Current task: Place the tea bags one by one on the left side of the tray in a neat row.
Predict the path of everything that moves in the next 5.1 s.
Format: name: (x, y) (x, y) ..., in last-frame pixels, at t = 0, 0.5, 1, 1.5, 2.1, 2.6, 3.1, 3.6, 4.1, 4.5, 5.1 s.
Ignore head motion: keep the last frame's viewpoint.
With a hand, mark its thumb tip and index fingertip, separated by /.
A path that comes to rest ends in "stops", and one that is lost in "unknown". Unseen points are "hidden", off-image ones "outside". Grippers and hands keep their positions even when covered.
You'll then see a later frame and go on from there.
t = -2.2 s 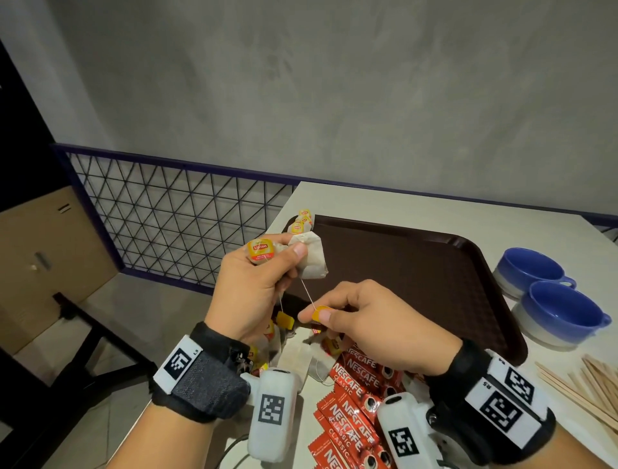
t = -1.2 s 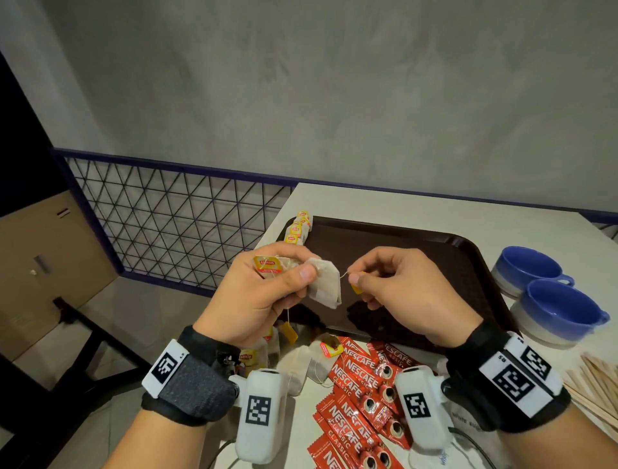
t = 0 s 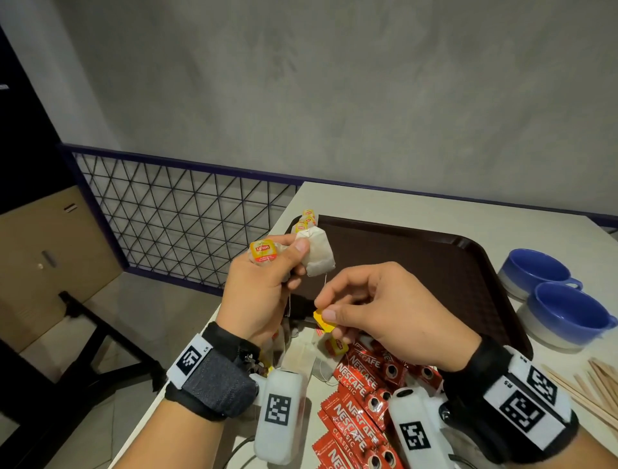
Lipton tea bag: (317, 252) (315, 250) (311, 252) (342, 282) (345, 274) (341, 281) (337, 236) (329, 218) (326, 222) stops
Lipton tea bag: (264, 252) (258, 250) (263, 252) (293, 265) (298, 266) (296, 264) (279, 258) (278, 261) (282, 264) (282, 265) (301, 258)
left hand: (301, 243)/(304, 241) (295, 242)/(299, 236) (295, 241)/(301, 232) (328, 265)/(334, 260) (337, 270)/(336, 262) (330, 267)/(331, 252) (306, 255)/(309, 250) (299, 258)/(301, 250) (304, 270)/(306, 259) (306, 270)/(305, 261) (311, 275)/(321, 259)
right hand: (328, 311)/(323, 308) (332, 314)/(322, 312) (344, 301)/(320, 285) (352, 257)/(345, 249) (357, 255)/(353, 252) (344, 264)/(340, 253) (338, 223)/(343, 226) (328, 206)/(332, 208) (331, 217)/(332, 215) (326, 209)/(331, 211) (308, 224)/(310, 227)

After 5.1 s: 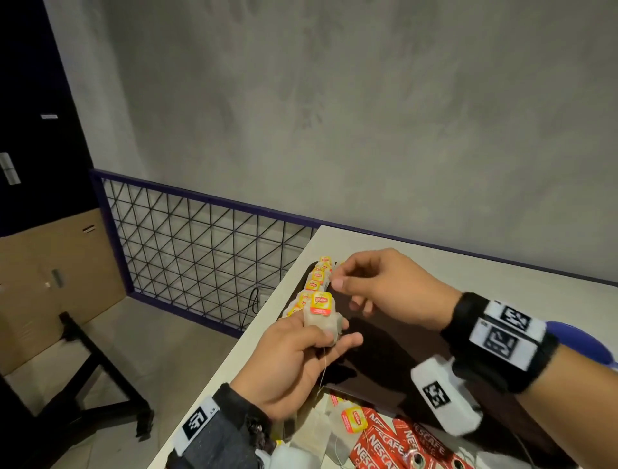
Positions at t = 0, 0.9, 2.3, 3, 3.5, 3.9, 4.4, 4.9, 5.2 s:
Lipton tea bag: (322, 314) (343, 311) (337, 278) (345, 283) stops
Lipton tea bag: hidden (318, 317) (300, 312) (305, 310) (357, 340) (356, 325) (373, 335) (378, 372) (368, 354)
Lipton tea bag: hidden hidden hidden hidden hidden (335, 342) (314, 331) (320, 334) (321, 338)
left hand: (332, 336)/(343, 318) (333, 325)/(343, 314) (315, 321)/(318, 318) (314, 330)/(327, 306) (366, 361)/(380, 339) (337, 317)/(358, 319) (336, 318)/(346, 321) (357, 339)/(361, 329) (359, 350)/(359, 341)
right hand: (333, 280)/(334, 283) (357, 300)/(353, 294) (344, 273)/(345, 272) (344, 277)/(342, 277) (369, 321)/(367, 322) (382, 307)/(372, 299) (394, 318)/(383, 322) (390, 353)/(384, 355) (381, 340)/(360, 318)

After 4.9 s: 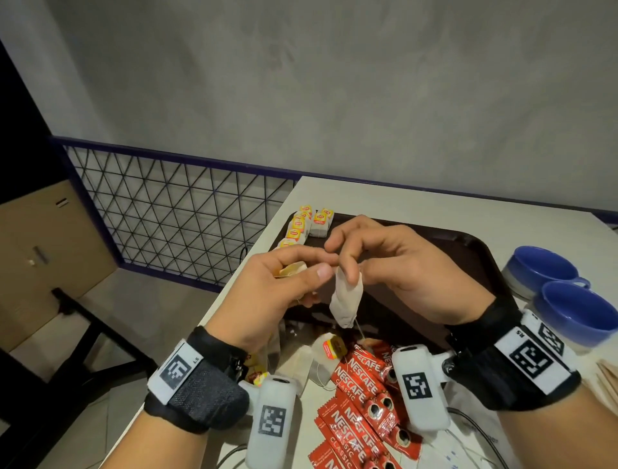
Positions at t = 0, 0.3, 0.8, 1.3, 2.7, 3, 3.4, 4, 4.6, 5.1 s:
Lipton tea bag: (346, 297) (340, 284) (314, 250) (310, 252) (304, 252) (300, 250) (314, 258) (325, 265) (331, 265) (320, 258)
Lipton tea bag: (292, 270) (293, 273) (264, 256) (262, 255) (262, 254) (260, 252) (275, 259) (285, 259) (281, 259) (275, 259)
left hand: (328, 270)/(333, 262) (331, 281)/(330, 273) (304, 244)/(301, 237) (293, 246)/(299, 240) (287, 239)/(292, 244) (284, 239)/(287, 244) (300, 248)/(301, 254) (314, 254)/(314, 252) (321, 261)/(318, 250) (313, 255)/(312, 251)
right hand: (356, 278)/(352, 281) (352, 270)/(330, 251) (299, 300)/(298, 283) (321, 275)/(319, 279) (311, 319)/(297, 324) (311, 329)/(297, 318) (339, 297)/(329, 287) (334, 298)/(316, 263) (338, 249)/(336, 250) (353, 269)/(349, 258)

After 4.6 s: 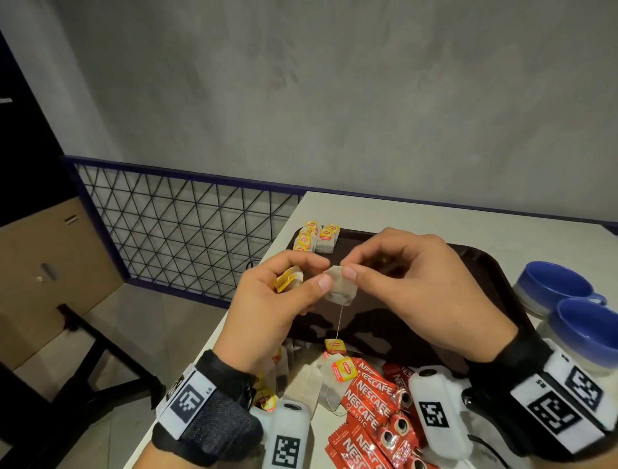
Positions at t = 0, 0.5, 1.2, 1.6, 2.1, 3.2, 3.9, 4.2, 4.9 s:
Lipton tea bag: (340, 285) (328, 279) (302, 260) (308, 274) (331, 298) (347, 317) (343, 304) (341, 304) (336, 296)
Lipton tea bag: (289, 279) (283, 279) (260, 268) (274, 276) (297, 291) (311, 303) (308, 294) (308, 292) (303, 289)
left hand: (330, 282)/(327, 270) (322, 276)/(320, 271) (295, 253)/(293, 248) (303, 266)/(305, 264) (329, 288)/(331, 281) (344, 303)/(350, 302) (338, 290)/(344, 288) (334, 288)/(344, 286) (336, 279)/(340, 287)
right hand: (347, 269)/(345, 270) (362, 289)/(358, 278) (319, 337)/(301, 327) (324, 324)/(320, 314) (343, 293)/(345, 283) (366, 275)/(360, 263) (356, 277)/(342, 281) (349, 281)/(339, 273) (348, 290)/(349, 281)

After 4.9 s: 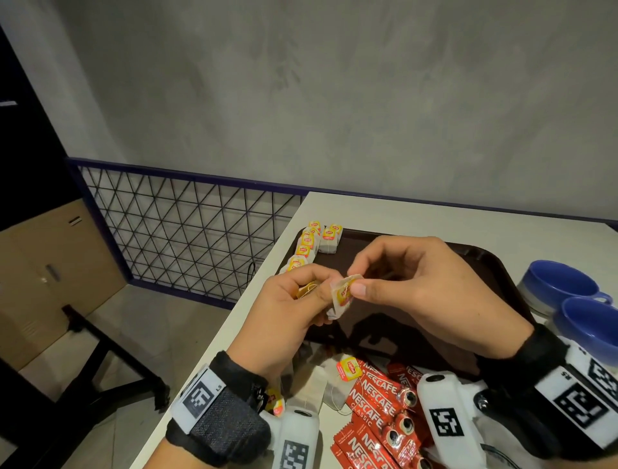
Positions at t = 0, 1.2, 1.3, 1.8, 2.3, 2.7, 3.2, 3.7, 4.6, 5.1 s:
Lipton tea bag: (342, 295) (349, 291) (350, 293) (347, 283) (334, 250) (325, 245) stops
Lipton tea bag: (308, 288) (307, 295) (308, 296) (307, 295) (285, 275) (283, 276) (287, 282) (296, 275) (335, 290) (336, 299)
left hand: (340, 279)/(344, 286) (342, 286)/(351, 286) (344, 286)/(353, 287) (348, 290)/(348, 284) (289, 293)/(292, 263) (290, 296)/(293, 264) (290, 293)/(293, 265) (293, 282)/(296, 258) (330, 279)/(331, 281) (331, 288)/(333, 282)
right hand: (353, 289)/(354, 280) (354, 280)/(350, 267) (354, 273)/(351, 270) (353, 264)/(349, 265) (336, 235)/(338, 238) (326, 239)/(330, 241) (334, 233)/(337, 236) (339, 236)/(336, 240) (348, 281)/(345, 278) (359, 287)/(350, 259)

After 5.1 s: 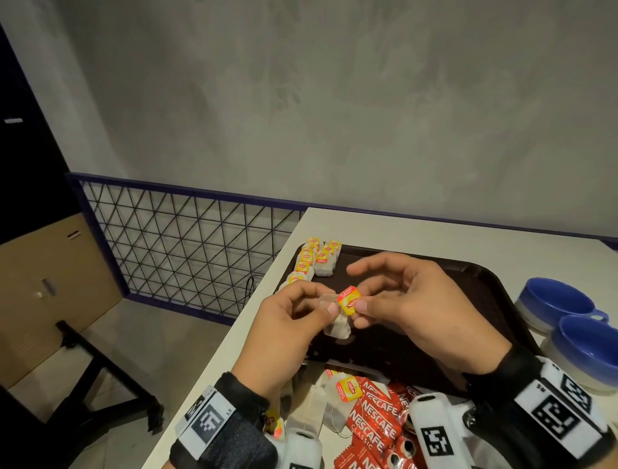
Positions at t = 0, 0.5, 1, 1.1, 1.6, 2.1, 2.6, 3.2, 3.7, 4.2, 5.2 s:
Lipton tea bag: (336, 318) (331, 314) (327, 311) (328, 312) (306, 303) (305, 300) (311, 295) (344, 337) (346, 343) (348, 349) (347, 321)
left hand: (331, 306)/(333, 301) (329, 297)/(332, 302) (327, 297)/(328, 303) (327, 298)/(328, 304) (299, 285)/(300, 296) (291, 287)/(292, 294) (299, 279)/(303, 283) (345, 321)/(348, 323) (347, 327)/(355, 319) (352, 331)/(353, 333) (348, 327)/(340, 297)
right hand: (359, 306)/(349, 278) (365, 298)/(359, 291) (366, 293)/(356, 279) (365, 291)/(355, 280) (378, 277)/(374, 276) (348, 340)/(342, 338) (358, 323)/(350, 322) (371, 290)/(361, 287) (353, 303)/(343, 288) (351, 314)/(339, 313) (352, 308)/(347, 295)

